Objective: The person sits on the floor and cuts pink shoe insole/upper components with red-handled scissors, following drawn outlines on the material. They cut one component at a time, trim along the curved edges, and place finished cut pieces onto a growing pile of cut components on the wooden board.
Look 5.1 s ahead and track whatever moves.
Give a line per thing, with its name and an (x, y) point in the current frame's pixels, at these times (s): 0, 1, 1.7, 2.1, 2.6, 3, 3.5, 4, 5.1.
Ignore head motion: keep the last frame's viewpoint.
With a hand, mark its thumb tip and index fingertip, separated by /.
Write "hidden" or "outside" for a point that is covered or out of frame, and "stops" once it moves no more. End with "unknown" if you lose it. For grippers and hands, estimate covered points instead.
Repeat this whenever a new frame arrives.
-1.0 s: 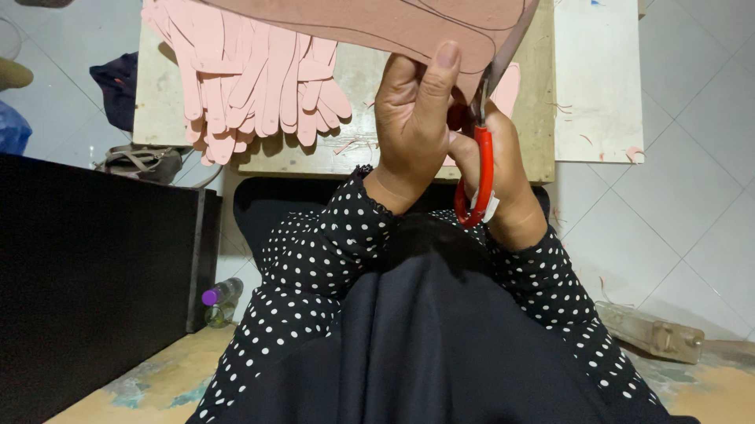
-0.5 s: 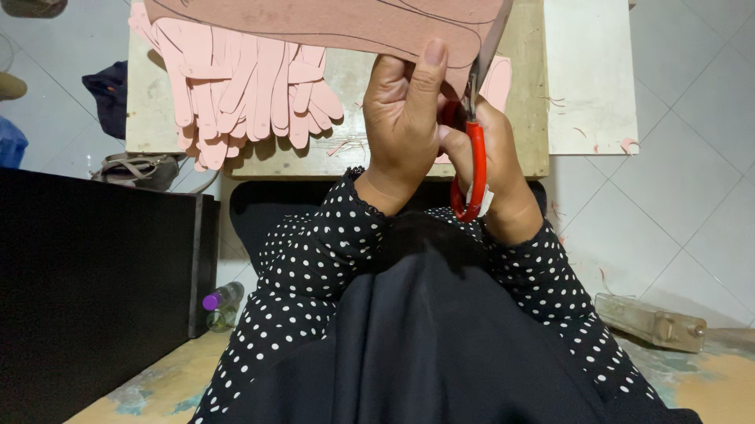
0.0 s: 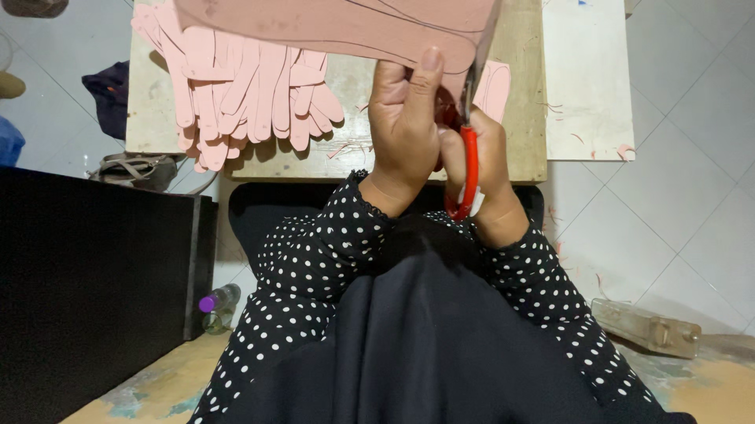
red-handled scissors: (466, 126) (449, 135) (440, 140) (441, 142) (441, 140) (443, 140) (433, 136) (434, 130) (439, 132)
pink sheet with drawn outlines: (360, 24) (450, 28) (451, 42) (460, 52) (457, 51) (459, 51) (444, 52) (455, 60) (454, 62)
left hand: (428, 62)/(436, 57) (402, 26)/(402, 7) (400, 25)/(398, 12) (416, 33)/(419, 14) (416, 29)/(416, 15) (417, 31)/(417, 18) (401, 26)/(401, 23) (416, 41)/(418, 43) (402, 37)/(410, 49)
right hand: (442, 131)/(431, 115) (429, 142)/(426, 149) (419, 151)/(416, 155) (422, 156)/(415, 162) (423, 150)/(418, 161) (424, 148)/(420, 163) (416, 148)/(417, 159) (422, 146)/(405, 155) (424, 148)/(421, 165)

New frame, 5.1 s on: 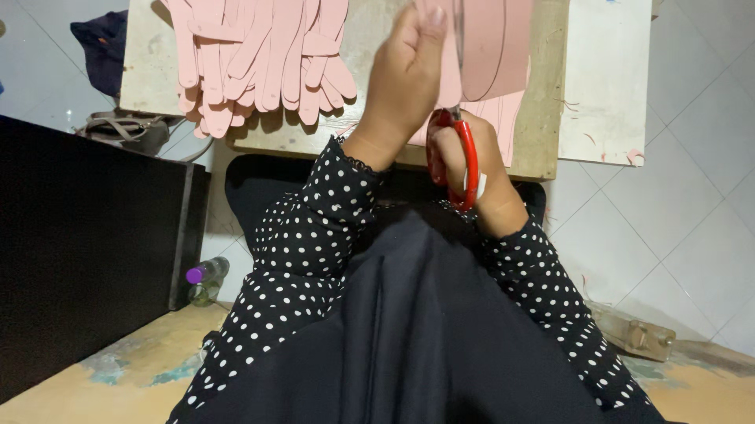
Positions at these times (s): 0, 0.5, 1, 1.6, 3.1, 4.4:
red-handled scissors: (457, 119) (458, 137) (450, 132) (443, 126) (449, 125) (459, 152)
pink sheet with drawn outlines: (481, 45) (481, 54) (470, 52) (455, 54) (459, 50) (463, 60)
left hand: (431, 11)/(435, 26) (430, 6)/(438, 5) (426, 5)/(429, 0) (418, 4)/(423, 17) (429, 27)/(428, 34) (414, 13)/(417, 25)
right hand: (438, 134)/(433, 152) (437, 145)/(428, 161) (428, 136)/(423, 159) (425, 137)/(415, 155) (439, 144)/(414, 147) (435, 142)/(430, 144)

